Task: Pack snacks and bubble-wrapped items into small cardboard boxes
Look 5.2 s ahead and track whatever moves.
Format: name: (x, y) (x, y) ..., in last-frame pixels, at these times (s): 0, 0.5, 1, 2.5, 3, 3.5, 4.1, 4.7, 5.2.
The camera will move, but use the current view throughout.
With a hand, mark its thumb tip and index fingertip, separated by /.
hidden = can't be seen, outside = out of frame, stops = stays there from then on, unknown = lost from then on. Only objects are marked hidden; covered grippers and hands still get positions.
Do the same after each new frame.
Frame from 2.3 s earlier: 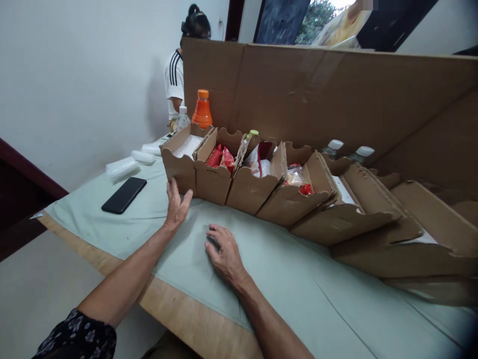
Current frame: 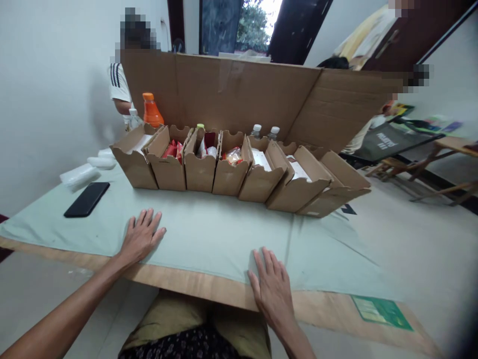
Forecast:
narrow bubble wrap sheet: hidden hidden hidden hidden hidden hidden (261, 232) (232, 221) (232, 222)
left hand: (160, 229)/(159, 215) (249, 235)/(254, 220) (253, 246)/(260, 230) (255, 245)/(259, 230) (254, 244)/(260, 230) (255, 245)/(260, 229) (265, 231)/(260, 233) (238, 217)/(235, 215) (238, 220)/(236, 217)
right hand: (251, 270)/(251, 252) (348, 226)/(355, 221) (339, 206)/(329, 199) (321, 187)/(321, 183) (325, 196)/(325, 194) unknown

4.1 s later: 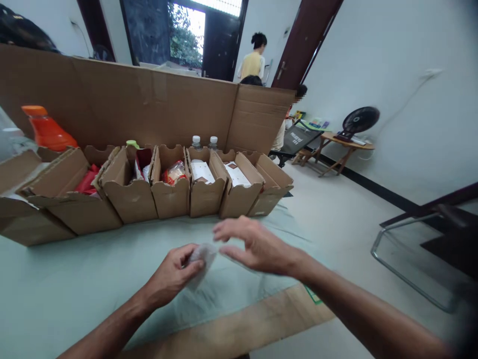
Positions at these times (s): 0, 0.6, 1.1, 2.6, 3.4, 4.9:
narrow bubble wrap sheet: (200, 263) (175, 252) (173, 254) hidden (193, 255) (226, 268)
narrow bubble wrap sheet: hidden hidden hidden (172, 237) (155, 243) (135, 266)
left hand: (207, 257)/(207, 256) (182, 242)/(184, 237) (183, 246)/(184, 239) (126, 214)/(156, 212) (114, 248)/(116, 240) outside/(170, 357)
right hand: (223, 240)/(215, 240) (234, 194)/(231, 196) (230, 180)/(236, 183) (188, 218)/(187, 220) (191, 211)/(192, 214) (274, 226)/(290, 227)

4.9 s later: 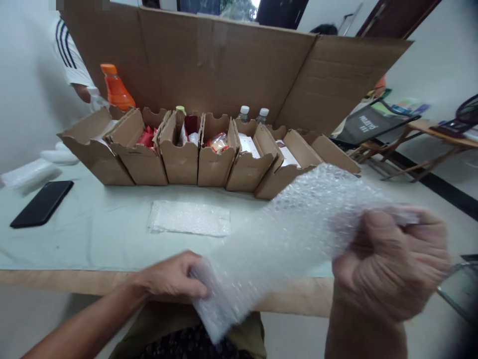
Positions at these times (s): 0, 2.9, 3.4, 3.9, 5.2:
narrow bubble wrap sheet: (280, 239) (203, 224) (203, 224) (203, 224) hidden
narrow bubble wrap sheet: hidden (244, 124) (213, 203) (192, 237) (206, 225)
left hand: (210, 298)/(213, 293) (201, 229)/(203, 214) (201, 222)/(195, 188) (186, 234)/(193, 236) (173, 223)/(174, 202)
right hand: (362, 207)/(389, 212) (245, 114)/(249, 117) (238, 179)/(240, 186) (201, 269)/(209, 234) (262, 172)/(261, 164)

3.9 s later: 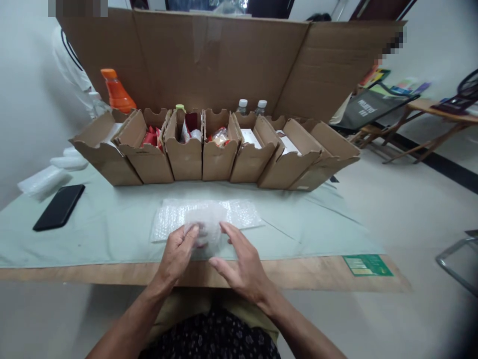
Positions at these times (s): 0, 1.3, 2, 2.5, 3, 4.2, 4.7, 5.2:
narrow bubble wrap sheet: (205, 227) (215, 217) (215, 217) (215, 217) (215, 217) hidden hidden hidden
bubble wrap sheet: hidden hidden (215, 129) (210, 220) (210, 262) (194, 216) stops
large bubble wrap sheet: (196, 135) (196, 135) (196, 135) (196, 135) (196, 135) hidden (205, 171) (219, 235)
left hand: (199, 224)/(204, 227) (184, 217)/(183, 198) (210, 235)/(211, 215) (201, 219)/(206, 217) (195, 259)/(204, 252) (212, 249)/(215, 223) (171, 208)/(198, 198) (200, 252)/(204, 221)
right hand: (216, 254)/(220, 224) (266, 162)/(263, 155) (228, 130)/(226, 135) (233, 225)/(229, 236) (221, 243)/(227, 209) unknown

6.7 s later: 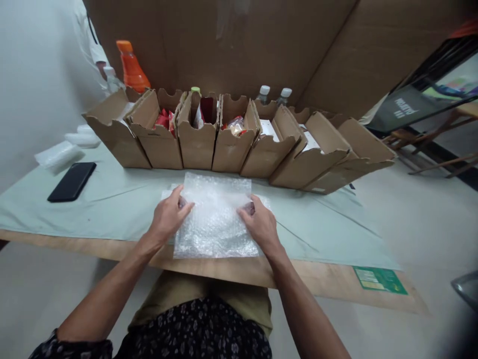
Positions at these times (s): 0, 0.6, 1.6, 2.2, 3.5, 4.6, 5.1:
large bubble wrap sheet: (215, 215) (211, 250) stops
small bubble wrap sheet: hidden hidden (160, 123) (200, 204) (221, 236) (210, 210) (209, 207)
flat bubble wrap sheet: (125, 112) (125, 112) (125, 112) (125, 112) (125, 112) (125, 112) (135, 106)
left hand: (190, 203)/(186, 187) (198, 217)/(203, 200) (202, 217)/(204, 201) (193, 199)/(195, 200) (198, 232)/(199, 228) (195, 229)/(203, 218) (136, 81)/(137, 89)
right hand: (243, 209)/(247, 199) (237, 186)/(233, 180) (163, 102)/(166, 107) (221, 227)/(218, 220) (251, 227)/(250, 225) (232, 222)/(229, 209) (234, 222)/(231, 209)

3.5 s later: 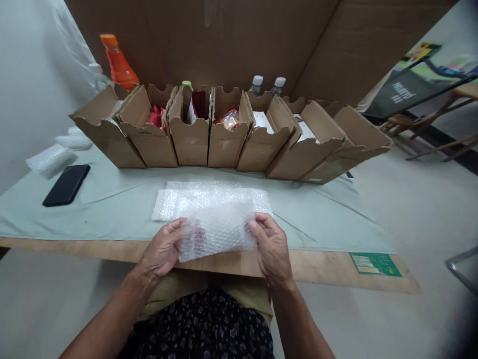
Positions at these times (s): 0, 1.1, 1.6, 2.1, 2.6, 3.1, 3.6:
small bubble wrap sheet: (218, 229) (207, 205) (206, 202) (206, 202) hidden hidden hidden
flat bubble wrap sheet: (116, 111) (116, 111) (123, 102) (72, 42) (217, 212) (212, 212) (207, 210)
left hand: (194, 227)/(196, 223) (193, 224)/(200, 213) (122, 76)/(124, 84) (87, 67)/(86, 65) (194, 218)/(210, 205) (189, 221)/(198, 214) (199, 222)/(207, 215)
right hand: (247, 219)/(246, 217) (229, 215)/(225, 202) (231, 215)/(227, 202) (231, 214)/(228, 202) (258, 220)/(254, 213) (242, 221)/(238, 212) (253, 201)/(253, 205)

